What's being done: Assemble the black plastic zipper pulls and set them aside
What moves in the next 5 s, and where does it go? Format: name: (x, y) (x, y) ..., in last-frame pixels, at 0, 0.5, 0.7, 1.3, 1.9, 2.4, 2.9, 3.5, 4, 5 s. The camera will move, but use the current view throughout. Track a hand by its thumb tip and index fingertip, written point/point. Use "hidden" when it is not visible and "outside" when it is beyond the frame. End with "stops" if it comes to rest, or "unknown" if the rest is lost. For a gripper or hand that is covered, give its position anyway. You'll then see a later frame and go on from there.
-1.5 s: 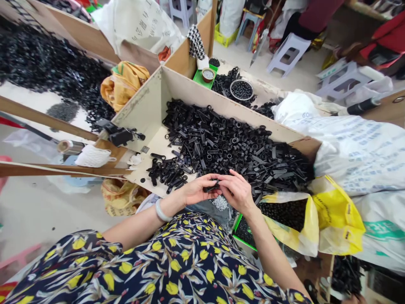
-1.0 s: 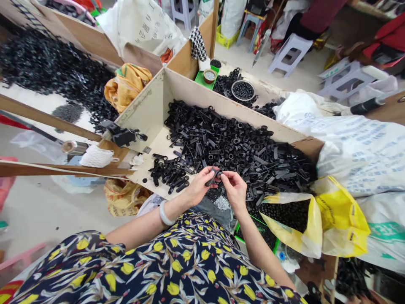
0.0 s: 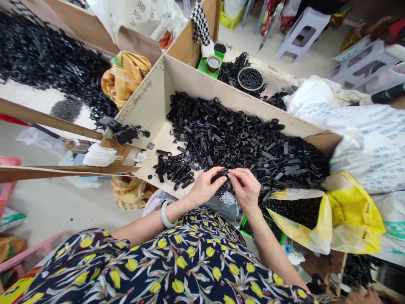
black plastic zipper pull: (221, 174) (218, 175) (207, 169) hidden hidden hidden hidden hidden hidden hidden
black plastic zipper pull: hidden hidden hidden hidden (219, 139) (220, 172) (227, 178) (225, 186) (217, 186) (210, 172)
left hand: (225, 179)/(226, 171) (221, 178)/(224, 172) (205, 172)/(207, 168) (209, 157)/(211, 150) (219, 144)/(223, 138) (225, 172)/(226, 168) (230, 187)/(235, 180) (230, 190)/(233, 186) (223, 191)/(225, 187) (210, 175)/(212, 162)
right hand: (231, 175)/(228, 172) (224, 177)/(224, 168) (211, 171)/(207, 167) (227, 156)/(229, 155) (229, 157)/(228, 156) (227, 173)/(225, 171) (229, 181)/(230, 172) (229, 190)/(230, 183) (224, 192)/(222, 186) (219, 174)/(215, 170)

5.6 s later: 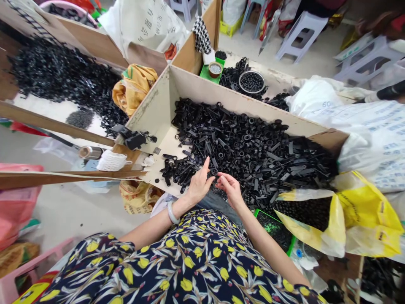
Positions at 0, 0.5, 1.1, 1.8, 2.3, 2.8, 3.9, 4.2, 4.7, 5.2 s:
black plastic zipper pull: (214, 175) (174, 164) hidden hidden hidden hidden hidden hidden hidden hidden
black plastic zipper pull: hidden hidden hidden (231, 159) (225, 171) (226, 168) (174, 165) hidden hidden hidden
black plastic zipper pull: hidden hidden hidden hidden hidden hidden hidden hidden (226, 139) (232, 165)
left hand: (211, 176)/(207, 159) (184, 169)/(183, 162) (224, 144)/(228, 142) (232, 157)/(235, 160) (229, 160)/(231, 167) (228, 171)/(232, 171) (183, 167)/(181, 163) (210, 155)/(214, 152) (227, 140)/(227, 143) (232, 165)/(235, 165)
right hand: (221, 177)/(218, 174) (231, 168)/(228, 169) (229, 157)/(229, 156) (243, 158)/(240, 154) (237, 167)/(235, 164) (233, 171)/(230, 168) (220, 156)/(221, 153) (221, 154)/(222, 151) (237, 158)/(237, 152) (235, 169)/(236, 159)

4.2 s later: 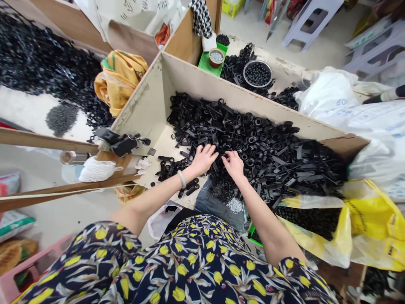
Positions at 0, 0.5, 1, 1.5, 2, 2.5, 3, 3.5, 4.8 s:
black plastic zipper pull: hidden (230, 144) (237, 180) (231, 185) (175, 174) hidden hidden hidden hidden
black plastic zipper pull: hidden hidden hidden hidden hidden hidden (229, 155) (236, 170) (231, 186)
small black plastic cap: hidden hidden hidden hidden hidden hidden (238, 168) (243, 176) hidden
left hand: (211, 159)/(215, 155) (230, 146)/(230, 149) (238, 181)/(241, 178) (236, 189)/(235, 188) (180, 173)/(181, 169) (203, 164)/(210, 158) (226, 156)/(227, 156) (234, 170)/(240, 166) (234, 194)/(239, 182)
right hand: (223, 158)/(223, 154) (242, 167)/(242, 159) (241, 185)/(242, 173) (235, 193)/(232, 183) (224, 175)/(221, 172) (222, 163)/(221, 163) (241, 169)/(237, 164) (247, 176)/(243, 170) (243, 188)/(237, 182)

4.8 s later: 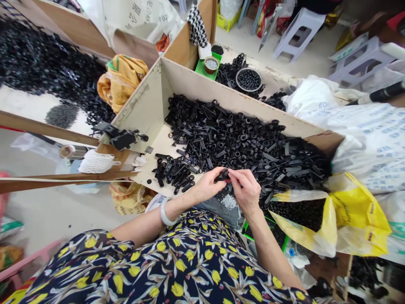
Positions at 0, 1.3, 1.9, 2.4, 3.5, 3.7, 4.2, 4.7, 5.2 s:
black plastic zipper pull: (222, 175) (209, 173) (209, 172) (211, 176) hidden hidden hidden hidden hidden
black plastic zipper pull: hidden hidden hidden hidden hidden hidden (215, 149) (222, 167) (222, 178)
small black plastic cap: hidden hidden hidden hidden hidden hidden (232, 153) (240, 157) (226, 177)
left hand: (225, 182)/(230, 172) (210, 176)/(204, 155) (208, 177)/(207, 157) (209, 181)/(213, 170) (222, 158)/(224, 150) (224, 154)/(228, 150) (222, 145)/(220, 147) (224, 158)/(231, 160) (228, 189)/(228, 177)
right hand: (233, 176)/(227, 170) (216, 171)/(214, 168) (211, 175)/(212, 169) (213, 179)/(210, 172) (236, 150)/(234, 150) (237, 153)/(236, 153) (232, 153)/(233, 152) (242, 160)/(241, 154) (228, 184)/(225, 179)

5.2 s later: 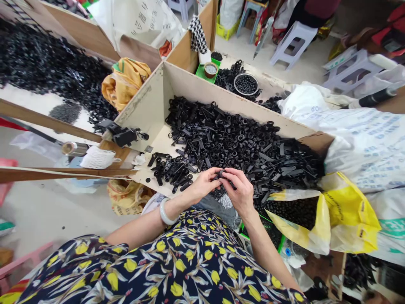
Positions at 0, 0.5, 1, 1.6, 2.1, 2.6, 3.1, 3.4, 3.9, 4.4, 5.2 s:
black plastic zipper pull: (220, 174) (219, 178) (215, 179) (211, 174) (210, 170) (208, 168) (206, 169) (175, 169) (182, 162) (188, 162) (166, 161)
left hand: (225, 184)/(225, 174) (218, 186)/(225, 176) (222, 182)/(224, 178) (213, 174)/(216, 170) (209, 173)/(213, 164) (206, 174)/(208, 160) (206, 173)/(208, 163) (179, 168)/(180, 166) (184, 164)/(184, 157) (190, 167)/(188, 150) (174, 166)/(173, 159)
right hand: (224, 179)/(222, 175) (222, 182)/(220, 173) (222, 182)/(219, 175) (215, 172)/(212, 167) (215, 168)/(213, 164) (213, 169)/(211, 165) (212, 169)/(209, 165) (214, 170)/(211, 169) (219, 162)/(218, 162) (215, 167)/(213, 168) (224, 165)/(222, 165)

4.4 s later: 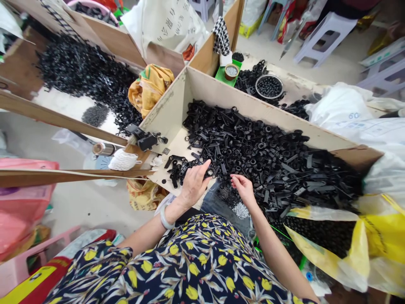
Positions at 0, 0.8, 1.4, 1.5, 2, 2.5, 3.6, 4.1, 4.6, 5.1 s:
black plastic zipper pull: (208, 172) (183, 166) hidden hidden hidden hidden hidden hidden hidden hidden
black plastic zipper pull: hidden hidden hidden hidden (236, 151) (249, 183) (241, 190) (233, 193) (237, 188) (217, 182)
left hand: (209, 177)/(209, 161) (190, 171)/(189, 164) (220, 153)/(223, 152) (219, 154)/(223, 155) (234, 154)/(236, 153) (257, 185)/(255, 180) (237, 195)/(246, 188) (244, 198)/(243, 196) (241, 193)/(242, 187) (215, 183)/(217, 180)
right hand: (233, 177)/(230, 176) (242, 174)/(239, 173) (239, 168)/(239, 169) (242, 169)/(241, 170) (256, 173)/(253, 168) (267, 184)/(271, 172) (247, 198)/(247, 188) (244, 204)/(239, 194) (244, 193)/(240, 188) (240, 188)/(237, 178)

